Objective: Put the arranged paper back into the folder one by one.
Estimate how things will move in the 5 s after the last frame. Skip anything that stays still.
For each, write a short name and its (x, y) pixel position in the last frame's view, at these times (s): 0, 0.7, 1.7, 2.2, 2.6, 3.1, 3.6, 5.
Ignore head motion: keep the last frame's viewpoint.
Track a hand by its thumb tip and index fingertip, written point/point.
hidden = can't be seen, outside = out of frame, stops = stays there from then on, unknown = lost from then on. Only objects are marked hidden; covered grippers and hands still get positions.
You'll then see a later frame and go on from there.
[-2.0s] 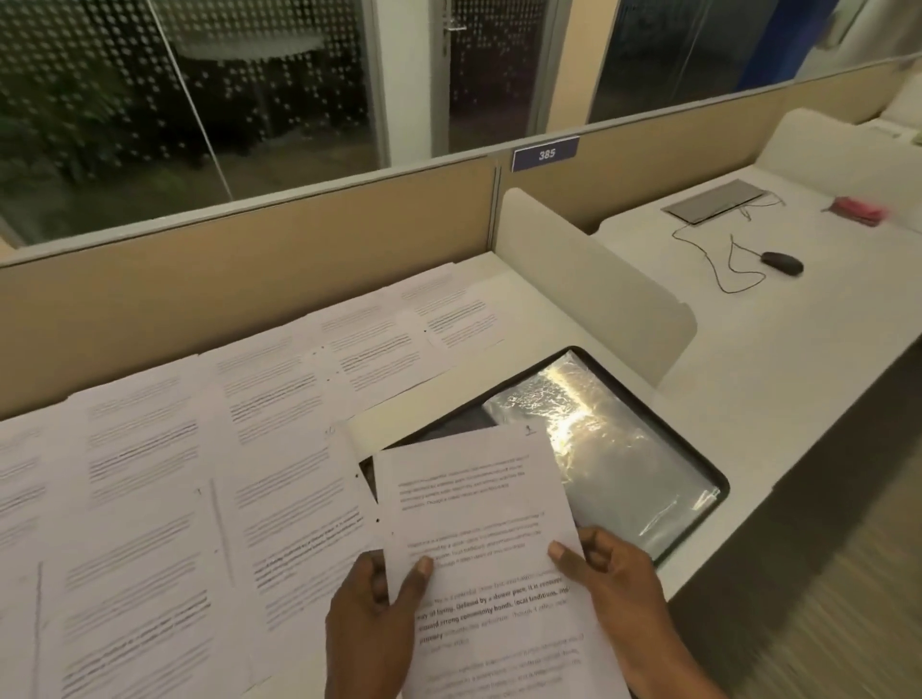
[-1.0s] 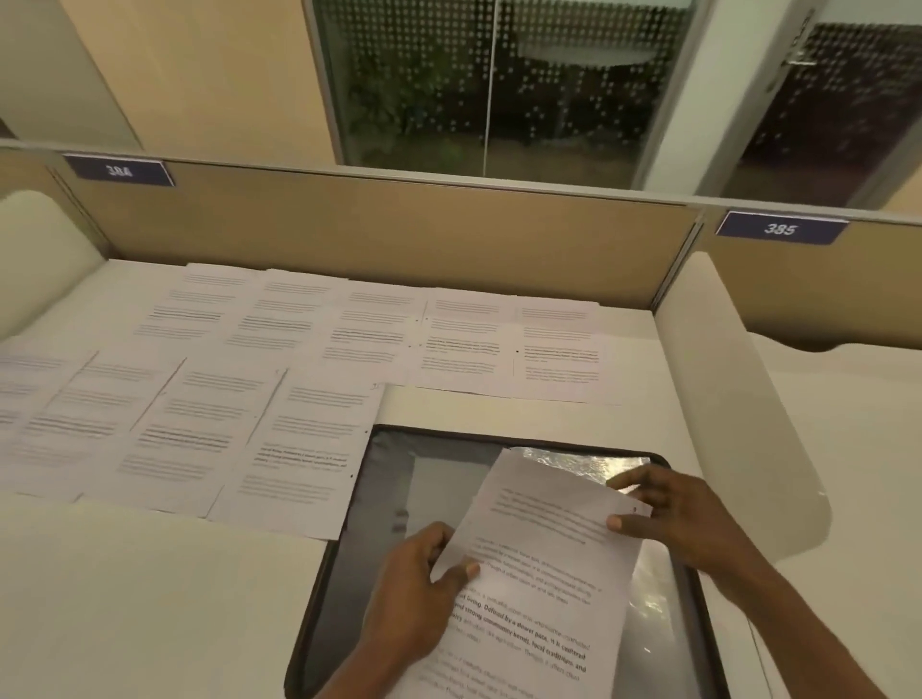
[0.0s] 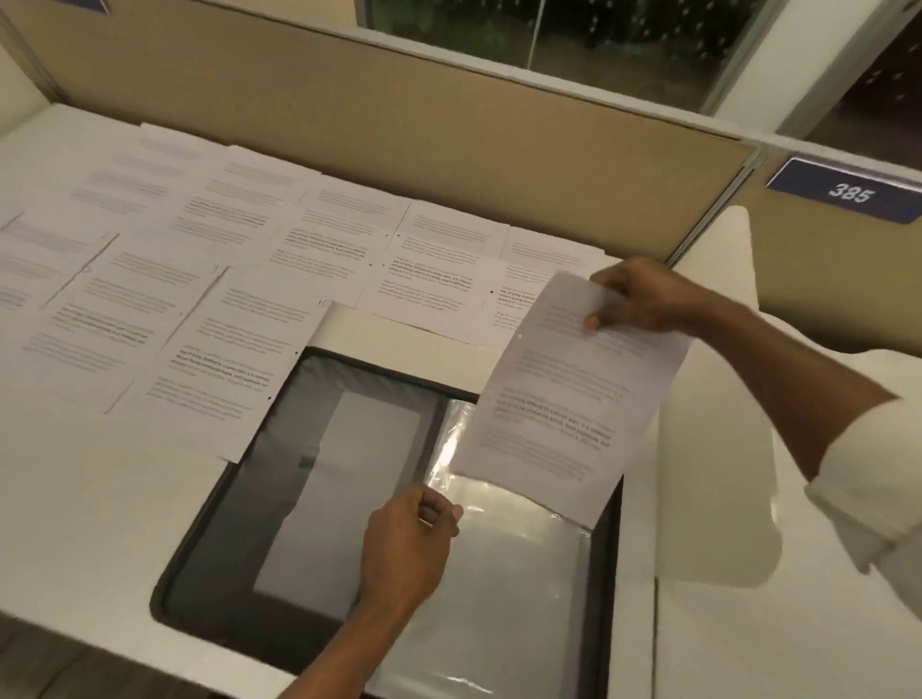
printed paper sheet numbered 1: (566, 396) (593, 322) (589, 327) (578, 326) (538, 342) (519, 353) (523, 357) (538, 380)
clear plastic folder sleeve: (497, 576) (481, 544) (497, 538) (484, 538) (484, 542) (486, 544) (500, 551) (492, 571)
left hand: (458, 499)/(448, 514) (594, 494)/(532, 465) (538, 457)/(533, 474) (557, 472)/(540, 482) (560, 470)/(548, 480) (578, 456)/(542, 469) (531, 471)/(482, 420) (508, 423)/(472, 394)
right hand: (587, 328)/(597, 318) (611, 263)/(611, 259) (602, 272)/(598, 267) (590, 271)/(585, 265) (545, 281)/(541, 268) (521, 292)/(525, 283) (544, 280)/(542, 276) (564, 397)/(578, 395)

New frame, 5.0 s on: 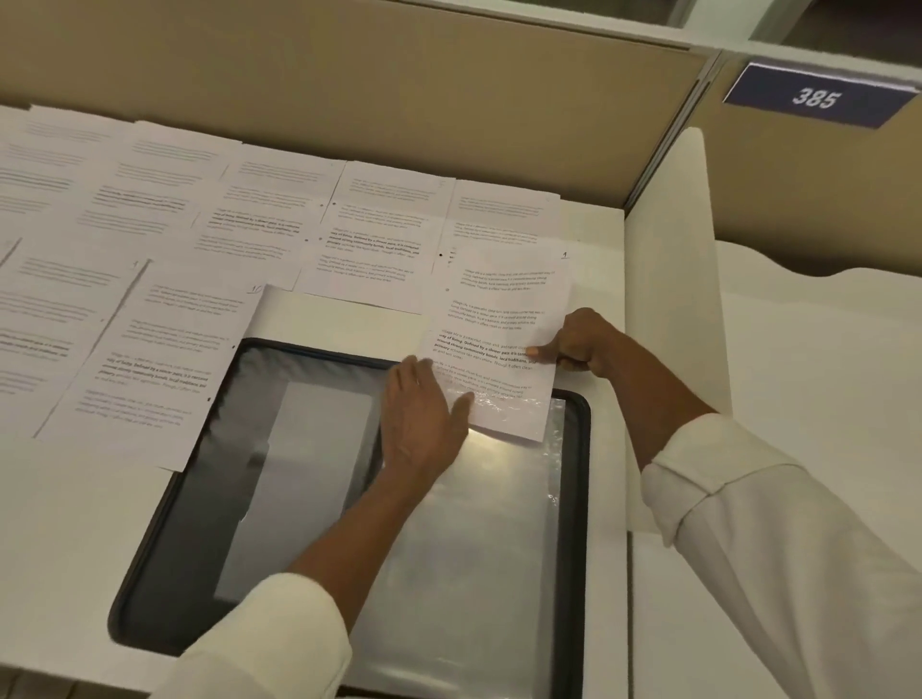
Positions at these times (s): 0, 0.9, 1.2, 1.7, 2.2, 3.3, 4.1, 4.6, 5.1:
printed paper sheet numbered 1: (497, 343) (487, 356) (484, 377) (475, 399) (472, 431) (461, 485) (461, 510) (459, 520) (459, 535)
left hand: (466, 394)/(426, 367) (436, 357)/(412, 342) (427, 368)/(407, 355) (421, 368)/(410, 350) (420, 370)/(409, 350) (433, 642)/(348, 547) (433, 694)/(345, 596) outside/(342, 600) (432, 689)/(367, 586)
right hand: (526, 358)/(542, 353) (529, 366)/(540, 352) (528, 362)/(539, 353) (532, 363)/(545, 359) (530, 353)/(546, 325) (466, 385)/(465, 374) (428, 417)/(430, 372) (426, 433)/(426, 370) (434, 438)/(444, 367)

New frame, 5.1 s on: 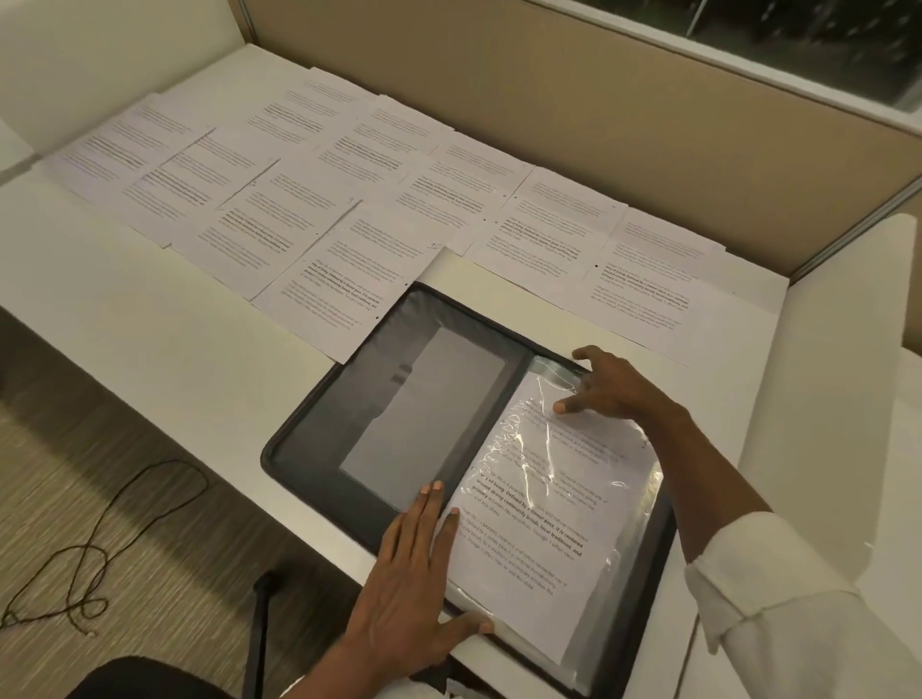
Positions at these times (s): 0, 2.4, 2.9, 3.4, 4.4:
printed paper sheet numbered 1: (545, 507) (351, 333) stops
clear plastic folder sleeve: (545, 512) hidden (447, 353) stops

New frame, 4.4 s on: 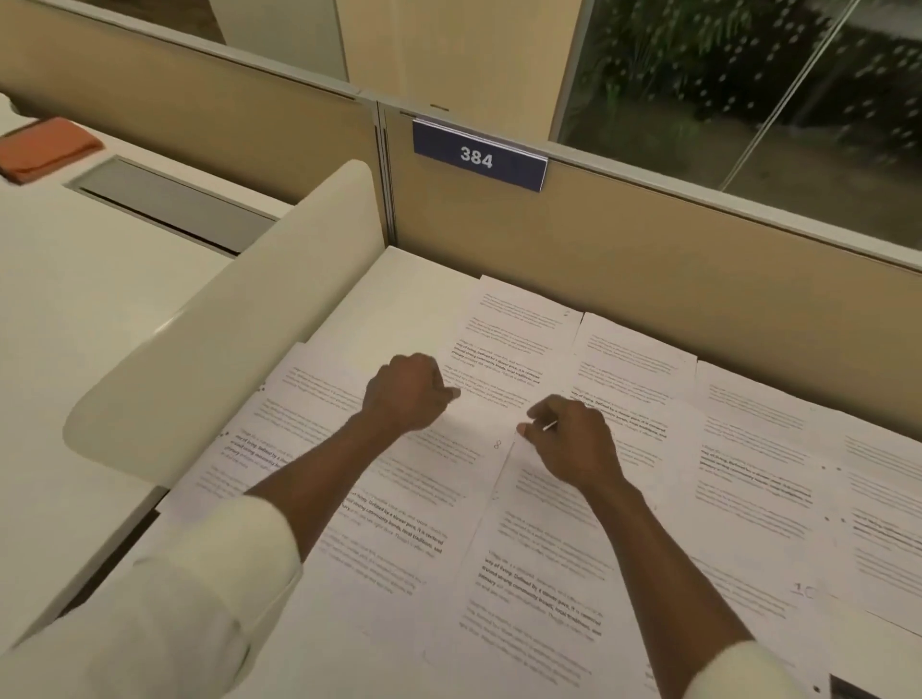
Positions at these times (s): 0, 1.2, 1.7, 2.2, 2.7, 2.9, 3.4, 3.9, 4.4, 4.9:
printed paper sheet numbered 2: (501, 357) (509, 331) (482, 402) outside outside outside outside outside outside outside
left hand: (461, 390)/(435, 394) (488, 314)/(471, 315) (448, 395)/(440, 384) (617, 649)/(616, 628) outside outside outside outside outside outside
right hand: (518, 427)/(530, 417) (512, 387)/(537, 365) (528, 424)/(550, 408) outside outside outside outside outside outside outside

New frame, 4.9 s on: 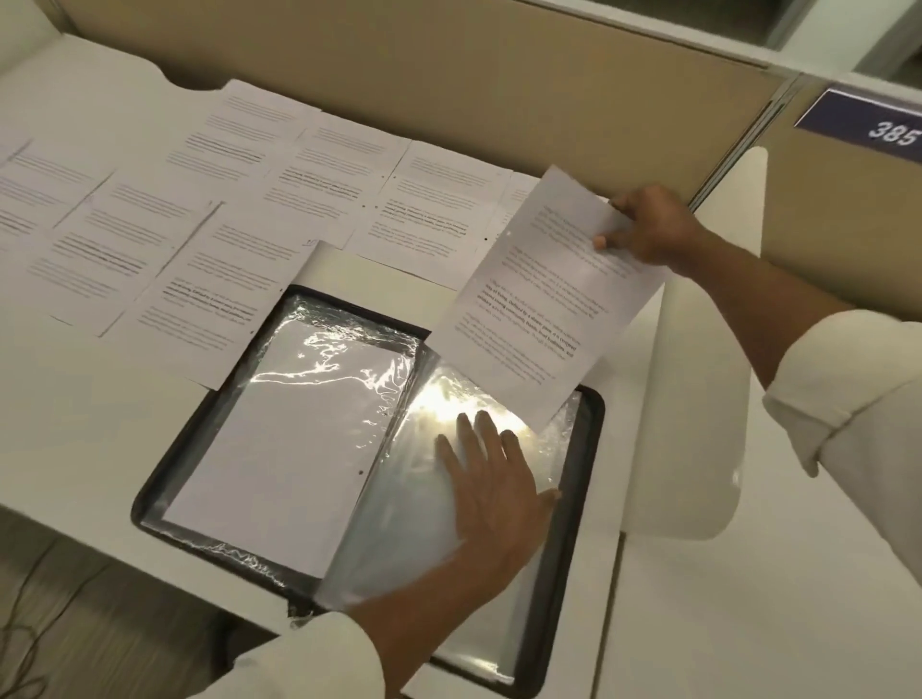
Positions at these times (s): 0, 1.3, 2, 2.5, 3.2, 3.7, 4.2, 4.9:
printed paper sheet numbered 2: (547, 300) (600, 267) (588, 270) (528, 292) (515, 315) (512, 344) (500, 374) (489, 384)
left hand: (558, 480)/(500, 429) (525, 438)/(495, 455) (513, 427)/(495, 440) (517, 449)/(510, 446) (563, 440)/(519, 452) (537, 456)/(475, 396) (536, 493)/(472, 424) (533, 514)/(472, 441)
right hand: (594, 250)/(607, 242) (645, 208)/(647, 200) (618, 204)/(617, 199) (555, 227)/(547, 218) (545, 245)/(538, 236) (546, 287)/(538, 276) (531, 317)/(519, 306) (519, 317)/(506, 306)

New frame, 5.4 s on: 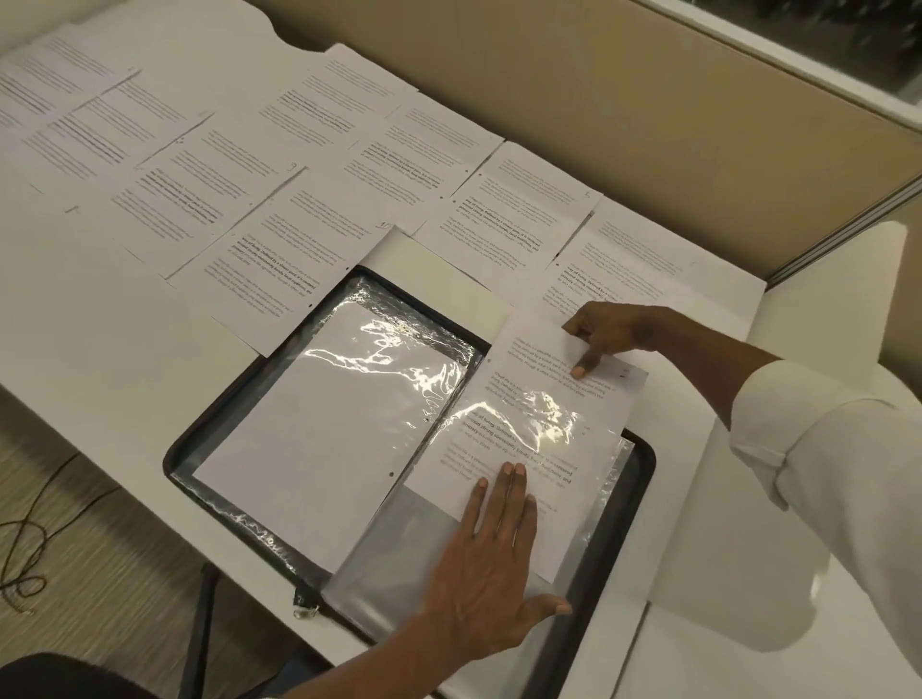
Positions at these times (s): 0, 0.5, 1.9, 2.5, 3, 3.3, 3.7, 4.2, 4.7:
printed paper sheet numbered 2: (523, 437) (508, 458) (489, 504) (484, 511) (484, 504) (484, 506) (484, 501) stops
left hand: (567, 598)/(520, 497) (534, 628)/(491, 518) outside/(456, 573) (448, 695)/(465, 577) (436, 684)/(447, 572) (449, 695)/(441, 576) outside/(455, 595) outside/(458, 600) outside/(463, 606)
right hand: (574, 379)/(563, 362) (532, 389)/(534, 364) (526, 423)/(531, 367) (521, 418)/(547, 384) (549, 420)/(552, 387) (553, 462)/(552, 433) (565, 452)/(549, 420) (548, 433)/(555, 413) (543, 430)/(537, 405)

